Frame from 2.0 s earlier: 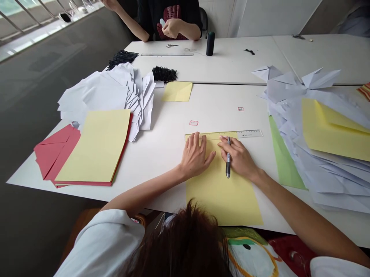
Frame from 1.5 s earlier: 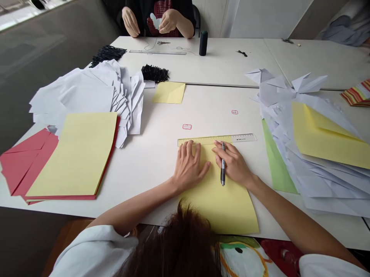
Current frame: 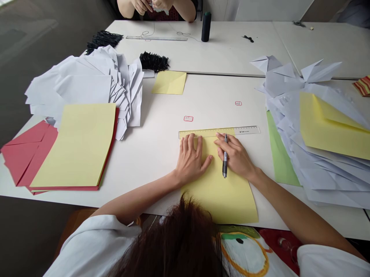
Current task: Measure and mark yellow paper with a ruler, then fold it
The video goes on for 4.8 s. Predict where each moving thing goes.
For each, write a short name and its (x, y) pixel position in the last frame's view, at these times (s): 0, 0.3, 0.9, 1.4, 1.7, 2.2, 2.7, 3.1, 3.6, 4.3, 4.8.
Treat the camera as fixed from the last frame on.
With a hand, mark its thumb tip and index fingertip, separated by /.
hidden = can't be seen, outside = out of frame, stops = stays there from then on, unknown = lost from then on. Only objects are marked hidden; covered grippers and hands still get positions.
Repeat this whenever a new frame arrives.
black and silver pen: (225, 156) (225, 156) (225, 156) (225, 156) (225, 156) (226, 154) (235, 104) (234, 100) (236, 104) (231, 108) (233, 107)
right hand: (220, 149)/(212, 144) (221, 149)/(213, 144) (220, 149)/(213, 144) (220, 149)/(214, 145) (220, 149)/(213, 144) (218, 149)/(214, 145) (215, 105)/(215, 105) (220, 112)/(226, 113) (221, 115)/(226, 116) (220, 119)/(225, 120) (220, 118)/(224, 119)

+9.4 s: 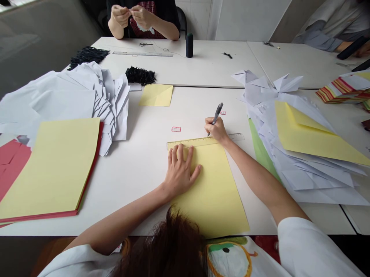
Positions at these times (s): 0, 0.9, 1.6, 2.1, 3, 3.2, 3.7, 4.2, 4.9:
yellow paper sheet: (203, 183) (204, 184) (204, 183) (204, 183) (204, 183) (204, 183) (204, 183) (203, 184) (193, 187)

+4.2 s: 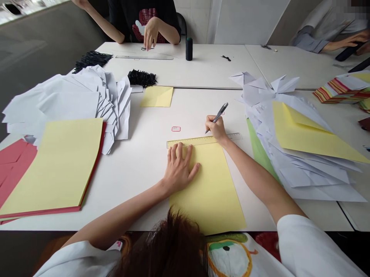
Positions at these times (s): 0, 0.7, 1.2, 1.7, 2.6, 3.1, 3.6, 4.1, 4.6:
yellow paper sheet: (202, 182) (192, 184) stops

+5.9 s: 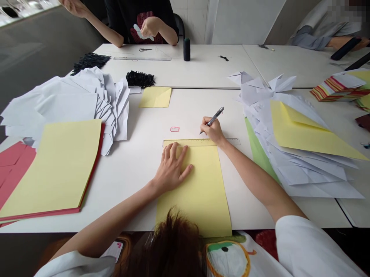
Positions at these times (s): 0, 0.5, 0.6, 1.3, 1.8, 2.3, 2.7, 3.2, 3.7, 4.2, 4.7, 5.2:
yellow paper sheet: (191, 184) (192, 185) (192, 185) (178, 176) (169, 167) (171, 173) (172, 173) (172, 170) (175, 167) stops
clear plastic ruler: (201, 142) (200, 143) (200, 143) (204, 143) (195, 139) (213, 144) (204, 141) (204, 138) (204, 137) (203, 135) stops
black and silver pen: (212, 120) (213, 119) (214, 118) (197, 138) (200, 141) (220, 148) (213, 149) (218, 148) (218, 148) stops
left hand: (192, 167)/(187, 147) (192, 167)/(187, 148) (192, 167)/(187, 148) (184, 159)/(186, 145) (180, 161)/(178, 143) (180, 173)/(174, 149) (181, 174)/(177, 150) (181, 170)/(176, 144) (181, 162)/(177, 143) stops
right hand: (202, 129)/(206, 130) (199, 120)/(201, 123) (200, 117)/(201, 121) (189, 137)/(186, 135) (195, 140)/(188, 140) (212, 144)/(208, 142) (206, 146)/(202, 143) (214, 145)/(208, 142) stops

